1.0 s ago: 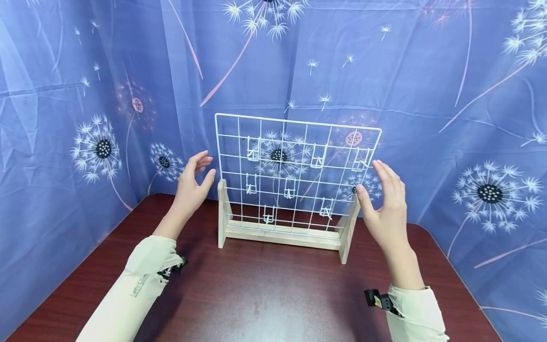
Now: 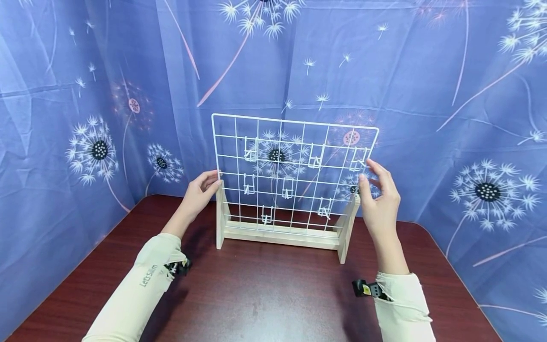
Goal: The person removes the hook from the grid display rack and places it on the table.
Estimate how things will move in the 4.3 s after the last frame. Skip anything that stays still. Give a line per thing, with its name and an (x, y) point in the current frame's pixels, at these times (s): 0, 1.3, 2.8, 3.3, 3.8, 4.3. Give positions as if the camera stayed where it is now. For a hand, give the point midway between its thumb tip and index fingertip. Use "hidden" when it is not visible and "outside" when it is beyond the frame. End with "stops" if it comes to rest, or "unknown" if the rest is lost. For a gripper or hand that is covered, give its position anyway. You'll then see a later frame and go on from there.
white metal hook: (359, 161) (359, 161) (361, 160) (362, 165) (361, 176) (356, 186)
right hand: (368, 168) (367, 163) (369, 161) (370, 171) (369, 182) (365, 191)

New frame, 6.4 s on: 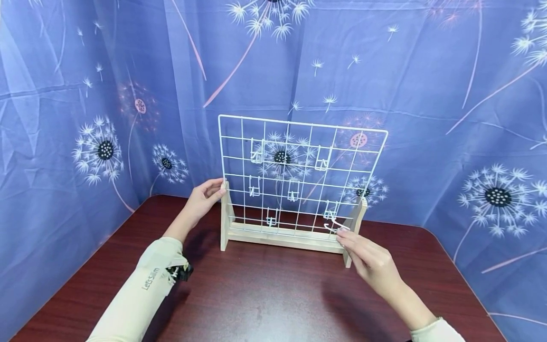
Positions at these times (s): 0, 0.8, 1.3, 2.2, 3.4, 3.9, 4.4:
white metal hook: (336, 229) (334, 245) (333, 254) (330, 268) (330, 273) (330, 276) (331, 277)
right hand: (344, 243) (341, 260) (341, 270) (339, 282) (337, 288) stops

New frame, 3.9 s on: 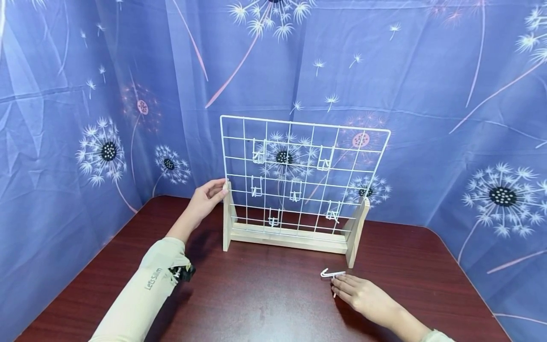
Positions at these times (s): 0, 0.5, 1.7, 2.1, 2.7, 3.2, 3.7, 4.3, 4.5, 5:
right hand: (340, 293) (340, 292) (340, 249) (341, 235) (342, 218) (339, 217) (339, 218) (338, 217) stops

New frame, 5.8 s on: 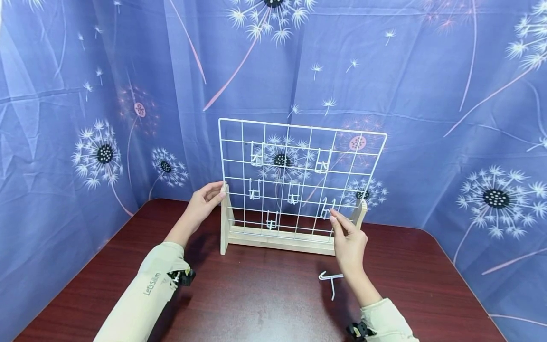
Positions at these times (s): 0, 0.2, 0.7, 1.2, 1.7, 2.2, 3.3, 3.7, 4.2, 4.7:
white metal hook: (327, 211) (327, 211) (326, 211) (325, 215) (320, 223) (315, 229) (309, 242) (305, 247) (304, 253) (302, 259)
right hand: (334, 213) (334, 213) (333, 215) (330, 221) (326, 230) (322, 237) (315, 253) (314, 258) (313, 263) (308, 268)

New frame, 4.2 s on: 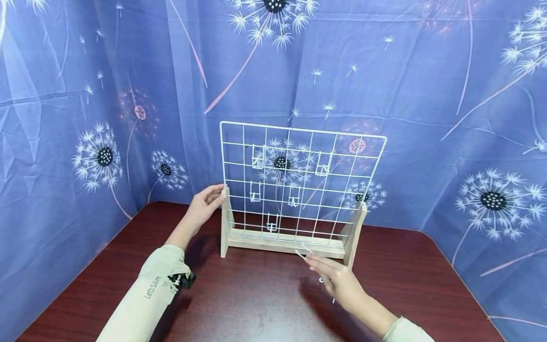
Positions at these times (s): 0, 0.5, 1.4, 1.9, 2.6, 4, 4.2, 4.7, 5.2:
white metal hook: (305, 255) (303, 261) (300, 271) (300, 273) (301, 275) (302, 279) stops
right hand: (314, 265) (309, 270) (306, 282) (305, 283) (300, 289) (305, 295) (304, 295) (305, 295) (308, 286)

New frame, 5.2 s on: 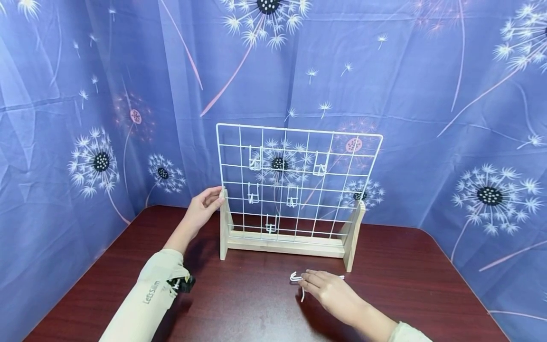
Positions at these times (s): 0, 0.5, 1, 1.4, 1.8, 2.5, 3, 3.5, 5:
right hand: (308, 286) (308, 273) (312, 256) (314, 241) (317, 225) (324, 194) (328, 175) (329, 169) (321, 165)

